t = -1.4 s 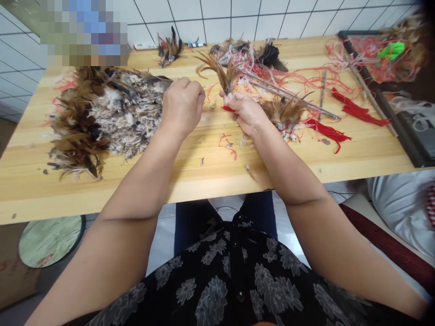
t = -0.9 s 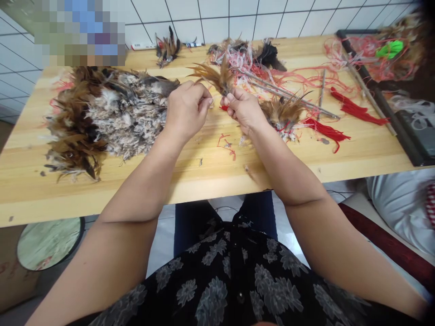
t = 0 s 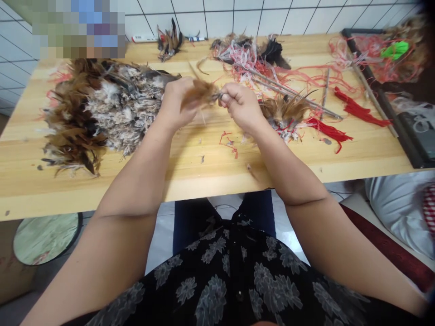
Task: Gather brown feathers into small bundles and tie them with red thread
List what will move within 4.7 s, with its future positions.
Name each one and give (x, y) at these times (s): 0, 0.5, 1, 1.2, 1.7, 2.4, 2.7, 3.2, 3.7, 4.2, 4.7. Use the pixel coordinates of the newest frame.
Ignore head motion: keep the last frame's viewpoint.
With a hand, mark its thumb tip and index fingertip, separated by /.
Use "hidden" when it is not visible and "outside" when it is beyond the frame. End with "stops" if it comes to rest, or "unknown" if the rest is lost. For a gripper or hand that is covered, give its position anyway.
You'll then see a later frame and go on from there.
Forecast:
small brown feather bundle: (203, 91) (205, 87) (208, 82) (225, 74) (218, 75) (213, 76) (212, 74) (215, 74) (212, 76) (219, 73) (219, 75)
left hand: (210, 98)/(203, 97) (228, 106)/(220, 111) (207, 95)/(207, 101) (222, 98)/(213, 105) (216, 93)/(214, 99) (222, 107)/(221, 96) (222, 107)/(219, 94) (220, 106)/(218, 94) (218, 103)/(216, 93) (220, 102)/(221, 93) (217, 102)/(220, 97)
right hand: (214, 97)/(222, 106) (233, 100)/(234, 104) (217, 90)/(225, 103) (223, 103)/(229, 99) (211, 101)/(221, 102) (211, 101)/(219, 105) (207, 102)/(217, 104) (211, 99)/(216, 103) (208, 98)/(218, 103) (209, 94)/(219, 101) (205, 96)/(216, 104)

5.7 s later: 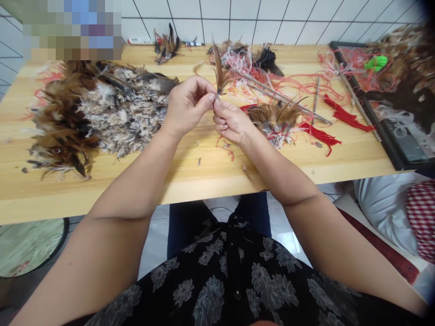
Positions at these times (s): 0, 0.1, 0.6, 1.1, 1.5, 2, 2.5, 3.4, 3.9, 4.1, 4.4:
small brown feather bundle: (219, 76) (219, 76) (216, 74) (218, 71) (212, 74) (215, 72) (211, 75) (209, 77) (210, 76) stops
left hand: (213, 95)/(213, 95) (213, 94)/(213, 91) (211, 100)/(207, 89) (209, 94)/(206, 84) (210, 89)/(201, 81) (214, 95)/(210, 93) (215, 97)/(209, 96) (211, 108)/(210, 99) (213, 104)/(212, 98) (214, 106)/(210, 98) (220, 91)/(209, 86)
right hand: (204, 97)/(216, 105) (206, 97)/(215, 104) (209, 100)/(216, 106) (213, 92)/(222, 99) (209, 97)/(219, 105) (209, 96)/(220, 106) (208, 103)/(216, 109) (210, 97)/(220, 107) (210, 99)/(220, 106) (211, 99)/(220, 107) (211, 103)/(220, 108)

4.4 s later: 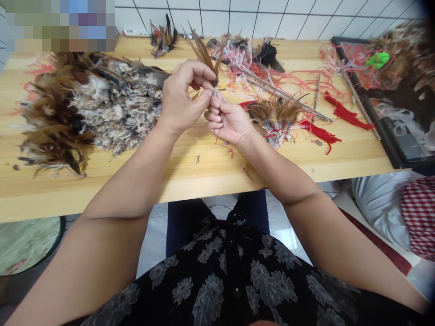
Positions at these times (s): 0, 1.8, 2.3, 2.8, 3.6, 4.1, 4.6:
small brown feather bundle: (211, 69) (215, 86) (218, 90) (214, 88) (218, 103) (221, 109) (229, 105)
left hand: (219, 87)/(208, 81) (214, 90)/(199, 91) (215, 100)/(202, 100) (213, 94)/(199, 96) (220, 96)/(204, 94) (215, 91)/(201, 93) (212, 88)/(193, 81)
right hand: (210, 99)/(219, 104) (204, 102)/(208, 111) (216, 97)/(215, 96) (229, 90)/(226, 86) (218, 100)/(214, 106) (221, 97)/(217, 103) (218, 97)/(224, 100)

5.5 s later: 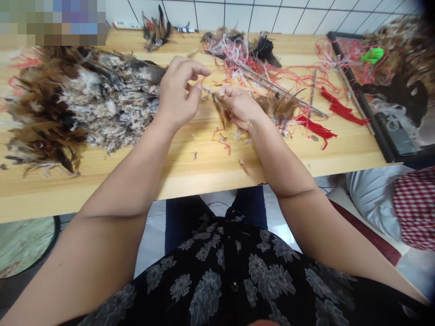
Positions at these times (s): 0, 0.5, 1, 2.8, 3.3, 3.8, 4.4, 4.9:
small brown feather bundle: (220, 103) (187, 73) (192, 74) hidden (285, 116) hidden hidden hidden
left hand: (211, 89)/(201, 81) (212, 86)/(199, 89) (212, 89)/(201, 90) unknown

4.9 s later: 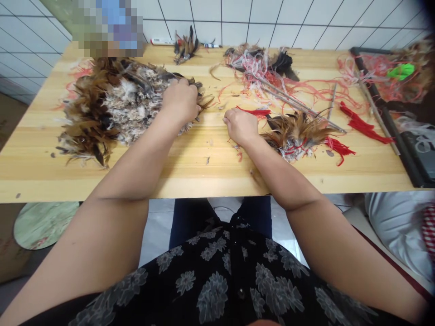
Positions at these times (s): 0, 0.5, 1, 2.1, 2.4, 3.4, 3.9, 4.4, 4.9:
brown and dark feather bundle: hidden hidden hidden (224, 105) (222, 109) (223, 91) (229, 91) (232, 88) (226, 95)
left hand: (214, 108)/(203, 99) (180, 96)/(176, 99) (211, 102)/(196, 96) (218, 102)/(217, 116) (217, 112)/(214, 119) (220, 96)/(213, 105) (222, 110)/(220, 119) (223, 100)/(224, 109) (218, 110)/(218, 112)
right hand: (226, 117)/(225, 119) (225, 118)/(223, 120) (226, 115)/(224, 116) (214, 112)/(218, 120) (215, 116)/(217, 120) (217, 106)/(218, 110) (216, 98)/(220, 112) (218, 94)/(224, 111) (217, 96)/(227, 116)

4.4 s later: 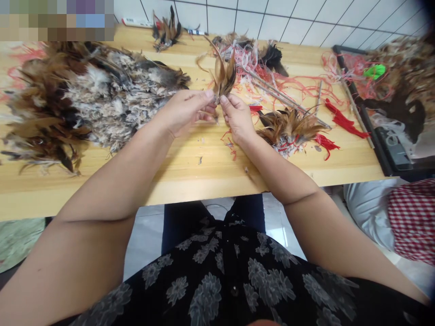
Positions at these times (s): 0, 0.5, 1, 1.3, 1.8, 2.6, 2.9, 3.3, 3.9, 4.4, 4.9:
brown and dark feather bundle: (224, 81) (217, 88) (212, 89) (205, 89) (189, 79) (193, 83) (202, 87) (208, 88) (203, 95) (187, 81) (188, 83)
left hand: (214, 94)/(215, 104) (208, 105)/(209, 108) (225, 112)/(216, 108) (222, 106)/(211, 102) (205, 86)/(192, 91) (210, 94)/(195, 93) (221, 98)/(204, 100) (222, 109)/(205, 101) (219, 113)/(206, 109) (207, 87)/(193, 90) (213, 92)/(196, 96)
right hand: (208, 87)/(214, 106) (207, 90)/(218, 111) (213, 101)/(216, 116) (207, 103)/(210, 115) (201, 102)/(203, 107) (202, 94)/(207, 102) (194, 106)/(215, 116) (195, 101)/(210, 116) (189, 107)/(207, 124) (198, 98)/(207, 110) (199, 97)/(206, 107)

